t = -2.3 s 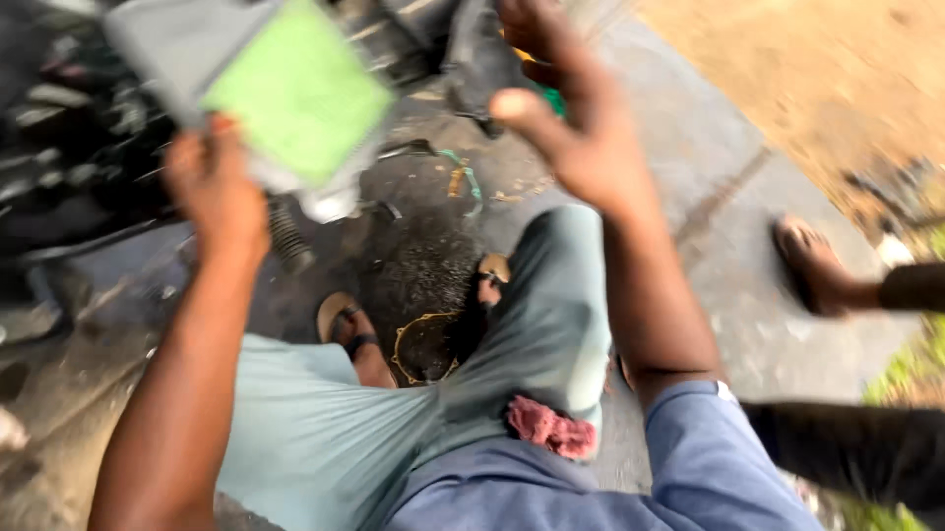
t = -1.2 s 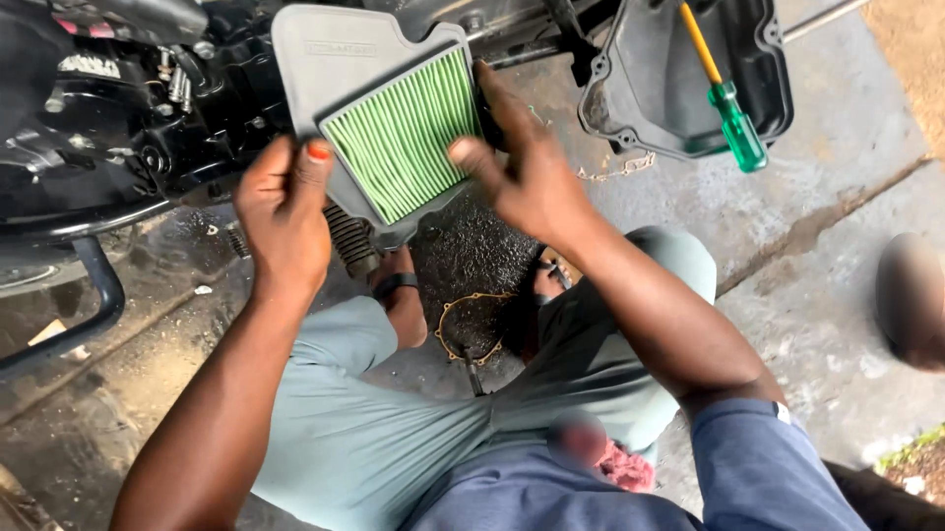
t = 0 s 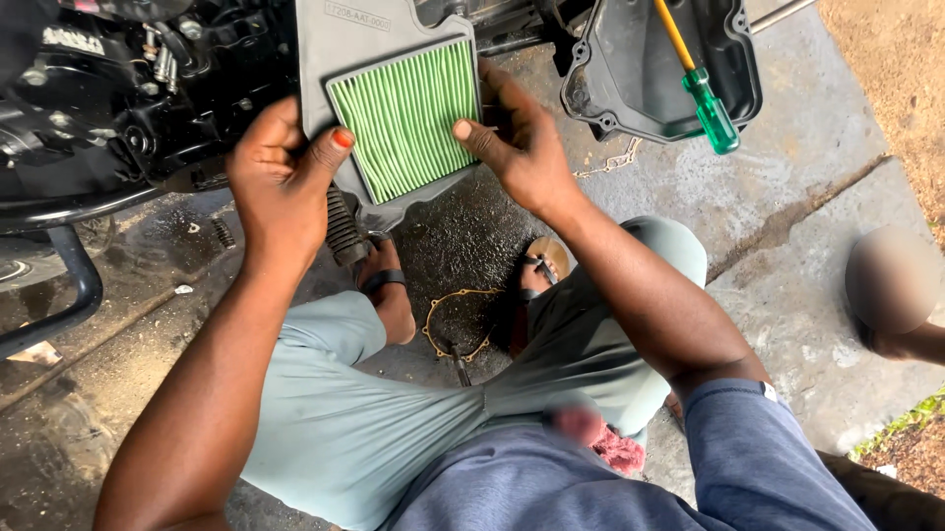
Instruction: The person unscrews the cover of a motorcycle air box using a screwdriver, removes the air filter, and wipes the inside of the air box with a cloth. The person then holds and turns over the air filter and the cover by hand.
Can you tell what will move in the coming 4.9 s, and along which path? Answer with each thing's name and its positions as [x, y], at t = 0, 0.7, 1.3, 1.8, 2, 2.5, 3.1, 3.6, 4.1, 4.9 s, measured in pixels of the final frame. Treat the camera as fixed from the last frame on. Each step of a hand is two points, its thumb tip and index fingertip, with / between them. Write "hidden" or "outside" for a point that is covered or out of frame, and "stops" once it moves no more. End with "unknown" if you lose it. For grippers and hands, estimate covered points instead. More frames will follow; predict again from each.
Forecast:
green pleated air filter in black frame: [391, 109] [388, 79] [430, 124] [455, 183] [497, 293] [490, 153] [422, 95] [436, 103] [419, 120] [440, 102]
left hand: [346, 132]/[330, 99] [317, 101]/[272, 37] [283, 138]/[302, 98] [282, 180]/[324, 131] [291, 278]/[341, 220] [334, 224]/[371, 164] [370, 166]/[323, 97] [385, 156]/[341, 113] [400, 163]/[326, 124] [271, 144]/[363, 223]
right hand: [460, 129]/[477, 60] [475, 132]/[494, 49] [558, 118]/[525, 77] [623, 218]/[593, 147] [687, 361]/[673, 241] [607, 126]/[579, 87] [477, 153]/[515, 63] [492, 130]/[499, 78] [466, 155]/[499, 78] [539, 121]/[552, 138]

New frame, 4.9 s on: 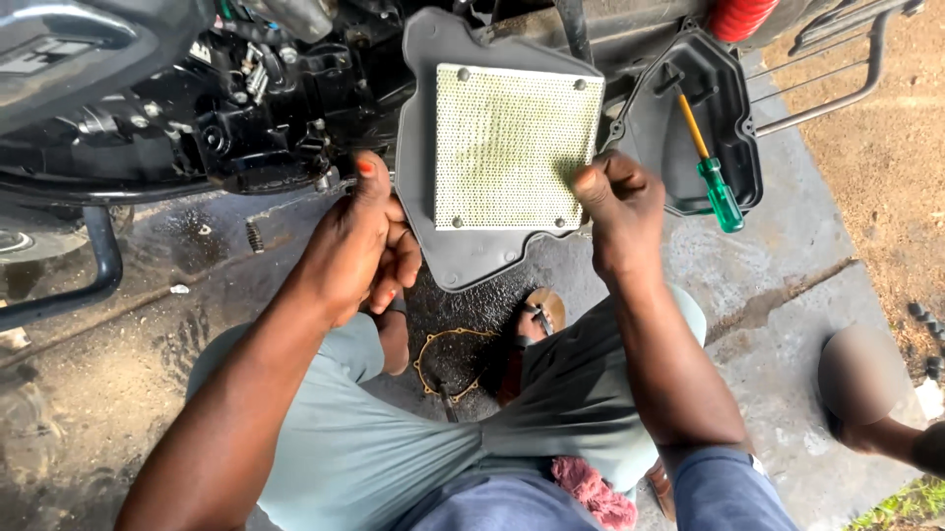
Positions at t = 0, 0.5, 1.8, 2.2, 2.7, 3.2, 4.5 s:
green pleated air filter in black frame: [499, 148] [499, 218] [490, 136] [501, 147] [495, 151] [464, 156] [456, 131]
left hand: [356, 163]/[409, 244] [375, 221]/[405, 138] [442, 169]/[425, 109] [459, 198]/[445, 141] [456, 201]/[442, 144] [428, 208]/[419, 153] [423, 179]/[403, 118]
right hand: [581, 175]/[585, 191] [583, 230]/[602, 197] [514, 175]/[574, 102] [519, 185]/[576, 100] [542, 172]/[571, 113] [533, 181]/[546, 125] [514, 177]/[543, 109]

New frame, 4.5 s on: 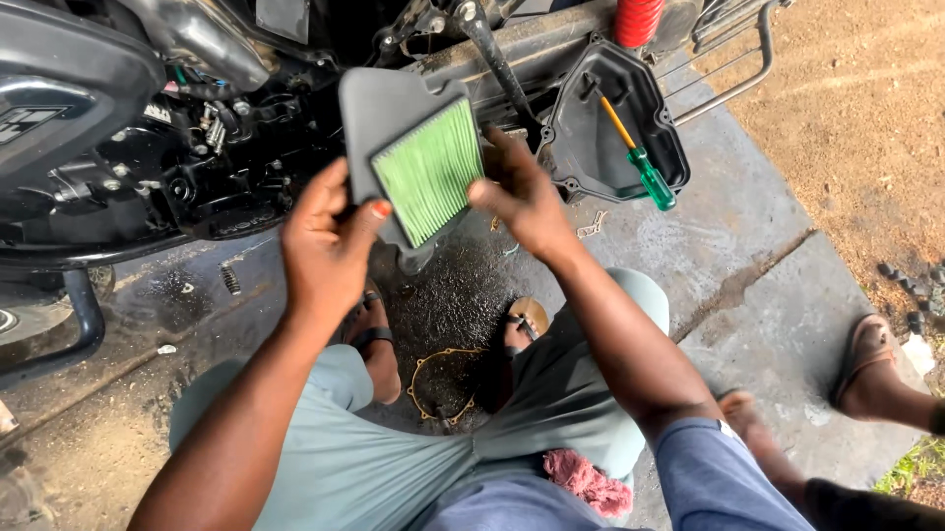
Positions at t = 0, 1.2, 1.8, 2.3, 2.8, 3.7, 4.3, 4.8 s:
green pleated air filter in black frame: [413, 162] [420, 199] [415, 209] [431, 172] [465, 252] [447, 185] [451, 187] [442, 184]
left hand: [388, 208]/[362, 157] [386, 269]/[380, 228] [377, 279]/[371, 239] [385, 217]/[364, 173] [362, 266]/[362, 215] [403, 234]/[396, 213] [421, 248]/[412, 224] [408, 236]/[396, 212]
right hand: [473, 196]/[491, 132] [455, 258]/[488, 167] [470, 228]/[474, 167] [521, 160]/[509, 152] [610, 327]/[604, 284] [463, 251]/[507, 151] [447, 248]/[486, 157] [482, 188]/[491, 158]

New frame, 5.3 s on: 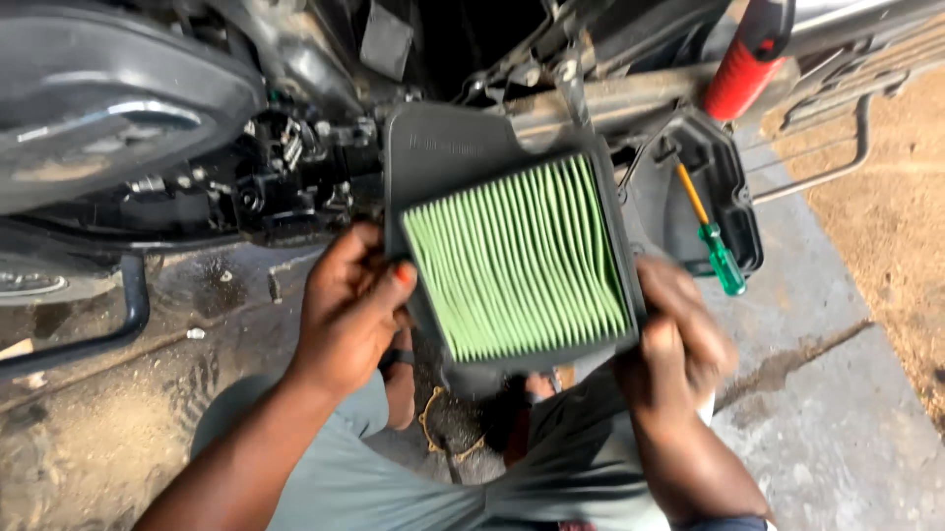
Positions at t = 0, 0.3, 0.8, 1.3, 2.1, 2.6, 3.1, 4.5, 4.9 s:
green pleated air filter in black frame: [509, 251] [497, 404] [483, 233] [523, 234] [500, 230] [487, 224] [450, 203] [427, 174] [469, 173]
left hand: [398, 273]/[403, 250] [378, 378]/[387, 340] [406, 297]/[390, 279] [463, 316]/[448, 305] [458, 305]/[449, 289] [447, 294]/[435, 282] [390, 236]/[387, 224] [415, 205]/[325, 160] [394, 225]/[385, 203]
right hand: [652, 336]/[643, 285] [656, 385]/[657, 336] [585, 271]/[602, 224] [493, 297]/[588, 189] [545, 220]/[561, 201] [537, 225]/[548, 191] [554, 229]/[551, 201] [456, 241]/[486, 190] [429, 234]/[553, 118]

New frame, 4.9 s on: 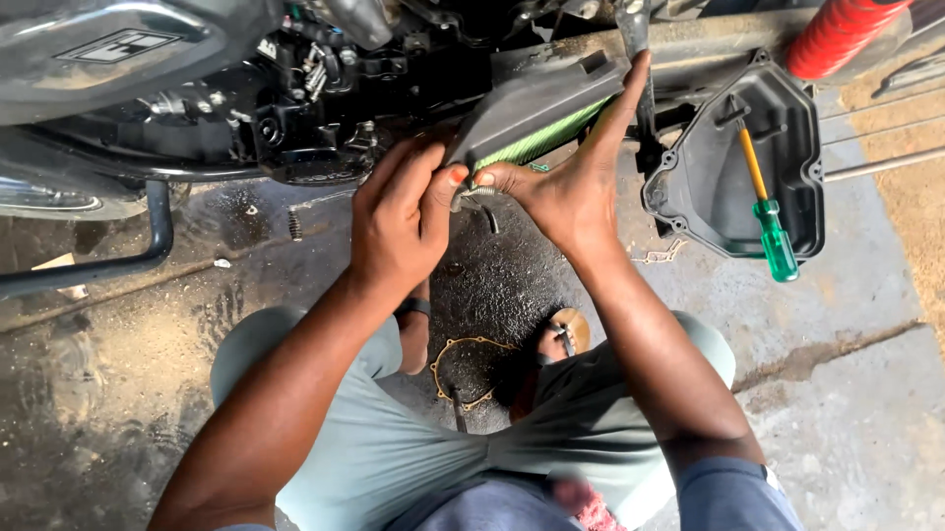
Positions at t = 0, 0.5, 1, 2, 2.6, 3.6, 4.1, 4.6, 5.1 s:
green pleated air filter in black frame: [537, 118] [554, 119] [496, 125] [561, 350] [479, 270] outside outside outside [661, 111]
left hand: [448, 165]/[441, 139] [469, 163]/[463, 146] [419, 134]/[415, 106] [406, 335]/[404, 295] [407, 184]/[422, 150] [342, 126]/[327, 90] [361, 122]/[354, 94] [366, 132]/[357, 103] [386, 152]/[382, 108]
right hand: [481, 182]/[645, 65] [501, 189]/[657, 71] [570, 140]/[574, 97] [702, 343]/[660, 287] [540, 331]/[507, 230] [548, 71]/outside outside [900, 94]/outside [755, 184]/[631, 134]

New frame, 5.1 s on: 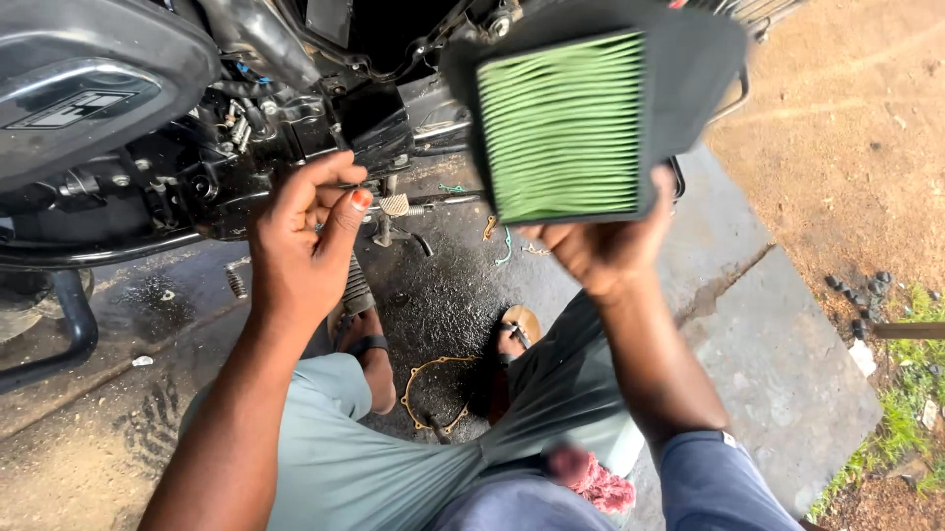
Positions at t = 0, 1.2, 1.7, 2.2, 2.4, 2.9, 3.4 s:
green pleated air filter in black frame: [583, 121] [829, 33] [788, 57] [543, 164] [485, 188] [423, 177] [423, 189]
left hand: [361, 196]/[349, 158] [370, 204]/[352, 153] [367, 203]/[348, 154] [348, 187]/[328, 146] [323, 170]/[310, 153] [300, 168]/[300, 170] [306, 164]/[307, 177]
right hand: [668, 162]/[563, 144] [810, 60]/[872, 1] [762, 95]/[839, 16] [586, 203]/[510, 181] [518, 223]/[484, 200] [445, 224]/[441, 158] [452, 234]/[436, 174]

